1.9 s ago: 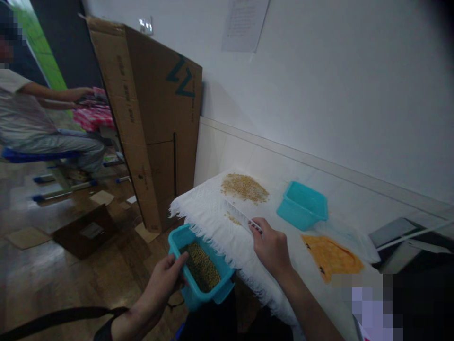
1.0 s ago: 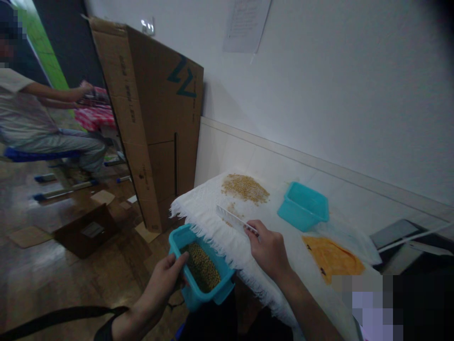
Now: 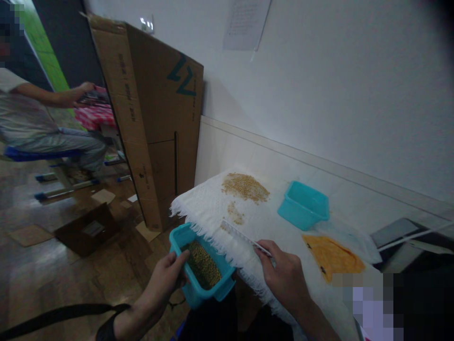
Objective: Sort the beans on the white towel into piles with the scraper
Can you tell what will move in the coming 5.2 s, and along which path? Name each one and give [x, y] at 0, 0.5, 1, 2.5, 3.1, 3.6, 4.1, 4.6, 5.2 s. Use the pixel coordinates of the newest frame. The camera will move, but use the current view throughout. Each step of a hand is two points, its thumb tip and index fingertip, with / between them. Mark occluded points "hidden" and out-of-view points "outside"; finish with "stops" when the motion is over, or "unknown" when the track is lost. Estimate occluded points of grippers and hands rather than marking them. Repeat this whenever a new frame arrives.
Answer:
white slotted plastic scraper: [243, 240] [255, 233] [254, 236] [235, 247] [230, 241] [249, 226] [258, 211] [250, 203] [245, 205]
right hand: [260, 249]/[254, 247] [275, 240]/[271, 240] [272, 241]/[267, 240] [255, 253]/[249, 252] [248, 242]/[239, 240] [258, 229]/[260, 228] [268, 209]/[271, 207] [260, 209]/[259, 206] [256, 210]/[254, 208]

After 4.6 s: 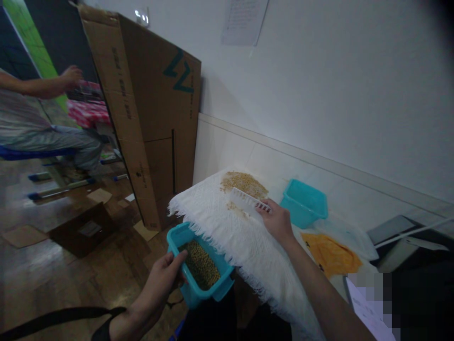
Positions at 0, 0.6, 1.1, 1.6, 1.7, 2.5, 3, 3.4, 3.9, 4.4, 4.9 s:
white slotted plastic scraper: [249, 202] [244, 204] [240, 210] [244, 213] [248, 213] [248, 217] [247, 218] [244, 221] [244, 222] [241, 224] [243, 226]
small cluster of yellow beans: [235, 208] [233, 211] [227, 215] [225, 216] [225, 216] [225, 216] [226, 218] [225, 220] [224, 220] [224, 223] [225, 224]
right hand: [259, 208]/[258, 205] [256, 209]/[253, 207] [253, 212]/[250, 211] [258, 217]/[255, 216] [260, 217]/[258, 216] [260, 222]/[259, 220] [260, 224]/[259, 221] [258, 227]/[257, 226] [258, 228]/[255, 227] [256, 231]/[253, 229] [257, 233]/[254, 232]

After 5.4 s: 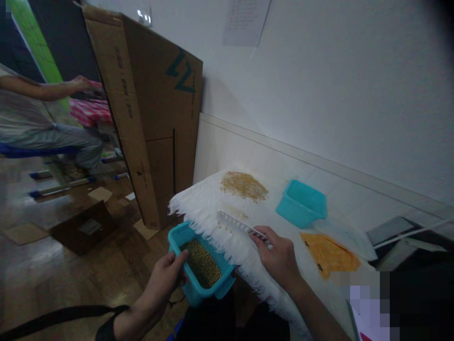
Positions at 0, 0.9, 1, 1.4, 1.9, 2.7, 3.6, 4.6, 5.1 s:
teal plastic tub with beans: [202, 263] [198, 260] [198, 260] [198, 260] [194, 257] [193, 254] [194, 257] [206, 270] [207, 272]
white slotted plastic scraper: [240, 229] [239, 220] [240, 220] [240, 224] [234, 225] [230, 215] [266, 220] [262, 229] [258, 236]
small cluster of yellow beans: [223, 227] [218, 214] [218, 214] [216, 215] [214, 220] hidden hidden hidden hidden
left hand: [191, 249]/[183, 265] [186, 246]/[181, 261] [187, 246]/[181, 261] [186, 246]/[180, 262] [186, 245]/[180, 258] [184, 242]/[178, 256] [185, 244]/[179, 259] [194, 256]/[188, 271] [197, 256]/[191, 271]
right hand: [254, 234]/[251, 232] [250, 228]/[248, 225] [251, 228]/[249, 225] [252, 232]/[250, 230] [248, 231]/[244, 230] [243, 222]/[239, 220] [276, 225]/[278, 225] [275, 233]/[276, 231] [273, 239]/[272, 237]

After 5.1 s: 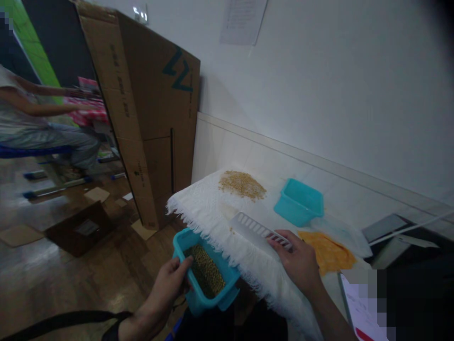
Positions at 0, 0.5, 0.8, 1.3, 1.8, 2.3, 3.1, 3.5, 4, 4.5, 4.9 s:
white slotted plastic scraper: [256, 235] [254, 242] [242, 259] [232, 215] [253, 210] [221, 220] [233, 225] [243, 212] [248, 206] [236, 215] [243, 207]
left hand: [196, 255]/[189, 271] [195, 255]/[189, 271] [197, 255]/[191, 270] [196, 255]/[189, 271] [193, 254]/[187, 270] [191, 250]/[182, 267] stops
right hand: [271, 238]/[270, 236] [269, 243]/[267, 242] [259, 265]/[249, 261] [240, 216]/[242, 213] [263, 208]/[266, 205] [241, 233]/[230, 227] [241, 224]/[243, 223] [251, 213]/[254, 210] [255, 205]/[258, 202] [245, 214]/[248, 211] [250, 207]/[254, 204]

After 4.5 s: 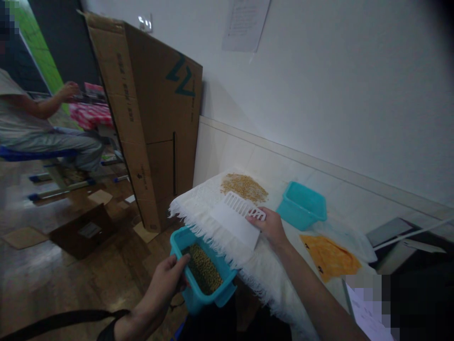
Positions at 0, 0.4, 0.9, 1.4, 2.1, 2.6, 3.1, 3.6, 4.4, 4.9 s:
white slotted plastic scraper: [238, 219] [245, 210] [245, 209] [224, 218] [252, 209] [229, 204] [212, 198] [229, 220] [218, 189] [217, 199]
right hand: [247, 218]/[250, 215] [253, 210]/[256, 207] [252, 207]/[256, 205] [235, 226]/[227, 221] [259, 221]/[256, 217] [236, 220]/[232, 215] [221, 212]/[218, 206] [240, 216]/[242, 211] [225, 187]/[226, 182] [227, 202]/[222, 199]

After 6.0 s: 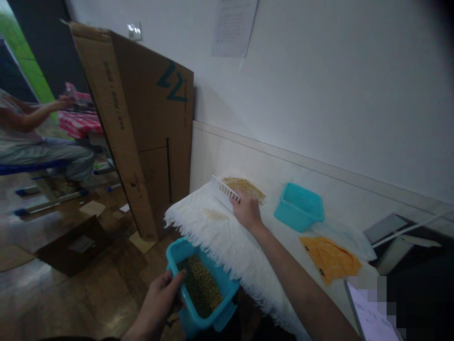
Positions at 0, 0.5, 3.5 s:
white slotted plastic scraper: [224, 194] [236, 196] [247, 195]
left hand: [190, 269]/[183, 286] [193, 270]/[183, 287] [191, 280]/[183, 297]
right hand: [233, 200]/[230, 194] [244, 196]/[242, 193] [262, 200]/[257, 197]

